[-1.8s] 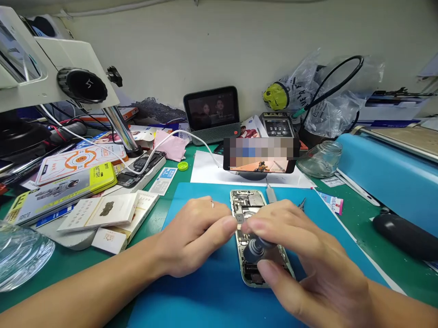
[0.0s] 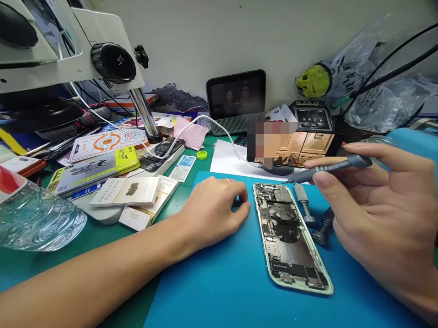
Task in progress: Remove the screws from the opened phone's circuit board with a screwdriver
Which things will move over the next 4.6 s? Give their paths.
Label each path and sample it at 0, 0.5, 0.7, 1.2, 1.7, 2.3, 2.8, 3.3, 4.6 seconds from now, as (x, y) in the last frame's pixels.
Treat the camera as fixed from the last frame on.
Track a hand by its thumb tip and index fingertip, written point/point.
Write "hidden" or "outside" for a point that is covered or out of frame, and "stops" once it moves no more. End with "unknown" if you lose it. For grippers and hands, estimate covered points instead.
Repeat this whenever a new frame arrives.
grey precision screwdriver: (327, 169) (298, 171) (302, 170) (342, 208) (348, 219) (355, 217) (354, 216) (353, 213) (362, 223)
left hand: (245, 203)/(242, 210) (243, 202)/(243, 202) (243, 200)/(244, 201) (275, 225)/(271, 222) (292, 247)/(287, 251) (288, 239)/(291, 245) (289, 238)/(293, 234) (288, 235)/(290, 239) (283, 234)/(280, 245)
right hand: (310, 173)/(340, 150) (290, 171)/(297, 163) (294, 170)/(305, 161) (339, 188)/(348, 163) (348, 208)/(357, 174) (353, 209)/(366, 173) (349, 204)/(361, 174) (349, 205)/(360, 173) (360, 221)/(385, 185)

